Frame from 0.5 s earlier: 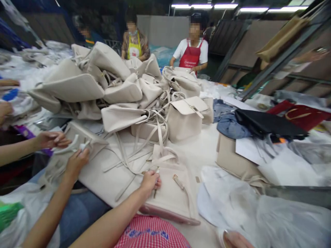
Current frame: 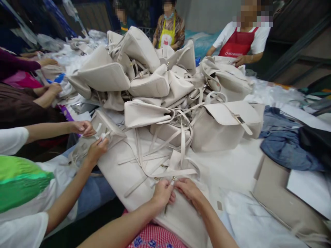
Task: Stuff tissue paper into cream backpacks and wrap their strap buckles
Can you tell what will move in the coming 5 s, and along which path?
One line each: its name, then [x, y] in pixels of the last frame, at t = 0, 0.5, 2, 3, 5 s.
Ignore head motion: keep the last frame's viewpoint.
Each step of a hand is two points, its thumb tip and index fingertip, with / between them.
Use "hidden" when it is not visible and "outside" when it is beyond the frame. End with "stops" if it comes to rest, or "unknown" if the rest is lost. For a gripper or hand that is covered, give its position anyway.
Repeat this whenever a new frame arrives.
cream backpack with gold clasp: [181, 205] [183, 205] [183, 204] [183, 205] [199, 202]
small piece of white tissue paper: [171, 185] hidden [171, 192] [171, 185] hidden
left hand: [175, 184]/[173, 189] [173, 188]/[176, 183] [173, 185]/[170, 185] [171, 189]/[168, 184] outside

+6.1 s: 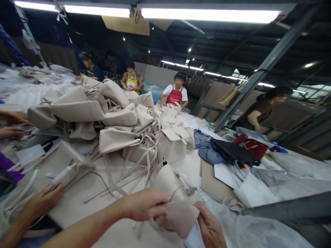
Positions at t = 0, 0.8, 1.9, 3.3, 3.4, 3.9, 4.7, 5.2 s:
cream backpack with gold clasp: [175, 200] [181, 216] [172, 207] [175, 202] [175, 202] [174, 205] stops
left hand: [166, 204]/[162, 206] outside [152, 223]/[153, 232] [162, 211]/[162, 221] [156, 204]/[157, 211] [177, 236]/[163, 212] [172, 222]/[164, 213] [169, 221]/[163, 212]
right hand: [194, 212]/[188, 203] [200, 204]/[192, 200] [178, 216]/[173, 213] [176, 215]/[170, 211] [177, 214]/[171, 212] [177, 219]/[173, 205] [179, 221]/[172, 208] [179, 222]/[173, 205]

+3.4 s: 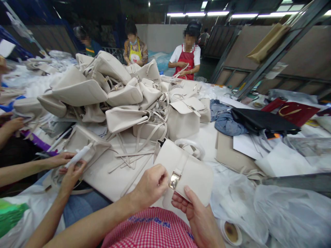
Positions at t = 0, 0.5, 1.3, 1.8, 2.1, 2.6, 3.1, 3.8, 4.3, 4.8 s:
left hand: [164, 177]/[165, 182] [185, 203]/[171, 183] [180, 192]/[172, 184] [176, 191]/[171, 183] [183, 201]/[171, 186] [178, 196]/[171, 186] [174, 192]/[171, 186] [169, 187]/[168, 190] [107, 204]/[117, 195] [164, 163]/[169, 149]
right hand: [185, 186]/[180, 182] [185, 189]/[182, 176] [188, 191]/[181, 179] [187, 191]/[182, 176] [188, 193]/[181, 179] [187, 194]/[181, 180] [185, 192]/[183, 178] [185, 186]/[185, 174] [191, 177]/[189, 164] [200, 175]/[190, 172]

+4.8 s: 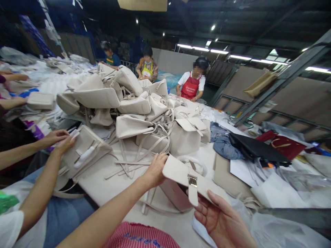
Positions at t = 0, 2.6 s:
cream backpack with gold clasp: [186, 185] [189, 176]
left hand: [168, 175]/[174, 162] [184, 188]/[183, 190]
right hand: [206, 189]/[196, 186] [188, 171]/[193, 173]

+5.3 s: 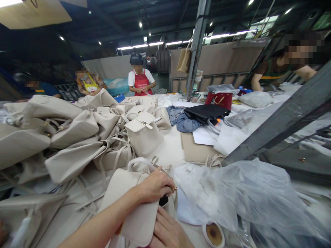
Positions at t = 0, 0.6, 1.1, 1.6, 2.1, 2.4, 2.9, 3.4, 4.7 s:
cream backpack with gold clasp: [133, 203] [131, 212] [129, 211] [131, 208] [129, 208] [128, 208] [122, 209] [128, 212] [141, 177]
left hand: [171, 188]/[172, 197] [177, 198]/[170, 201] [174, 202]/[174, 192] [174, 198]/[175, 185] [170, 191]/[172, 198] [170, 194]/[172, 199] [172, 206]/[177, 196] [116, 206]/[117, 211] [135, 174]/[138, 171]

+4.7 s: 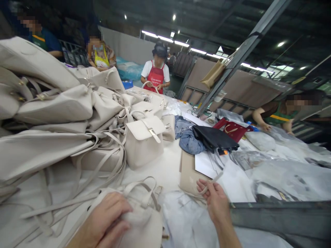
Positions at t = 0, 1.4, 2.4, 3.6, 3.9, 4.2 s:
cream backpack with gold clasp: [132, 224] outside outside outside stops
left hand: [126, 221]/[132, 216] [101, 232]/[119, 209] outside outside outside outside

